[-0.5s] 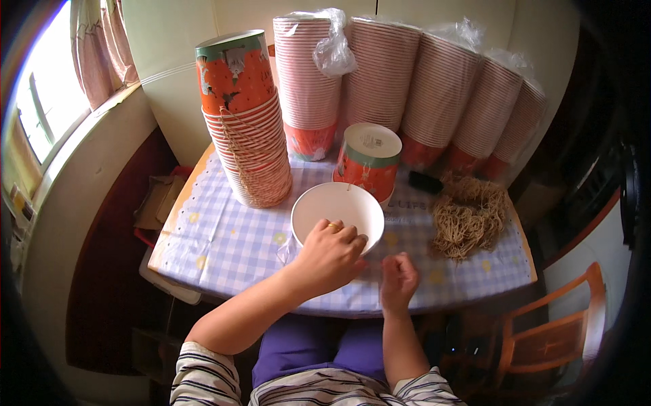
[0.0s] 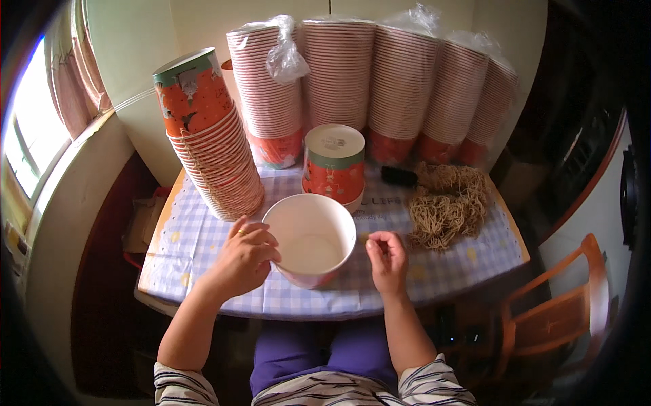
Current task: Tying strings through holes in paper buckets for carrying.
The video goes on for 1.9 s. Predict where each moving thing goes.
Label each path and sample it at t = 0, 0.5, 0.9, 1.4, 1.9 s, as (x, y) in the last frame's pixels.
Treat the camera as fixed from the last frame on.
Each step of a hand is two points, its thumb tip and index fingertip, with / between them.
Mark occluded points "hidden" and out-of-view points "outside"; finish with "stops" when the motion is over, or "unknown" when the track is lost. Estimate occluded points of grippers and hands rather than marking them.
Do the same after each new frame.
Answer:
orange paper bucket with white interior: (309, 238) (299, 228) (291, 224) (292, 218) (294, 220)
piece of tan string: (363, 239) (338, 247) (326, 248) (325, 243) hidden
left hand: (267, 260)/(277, 260) (314, 266)/(311, 244) (326, 256)/(325, 248) (323, 250)/(318, 248) (324, 248)/(326, 234)
right hand: (367, 241)/(369, 239) (342, 250)/(341, 243) (327, 252)/(326, 248) (320, 254)/(321, 249) (321, 256)/(322, 250)

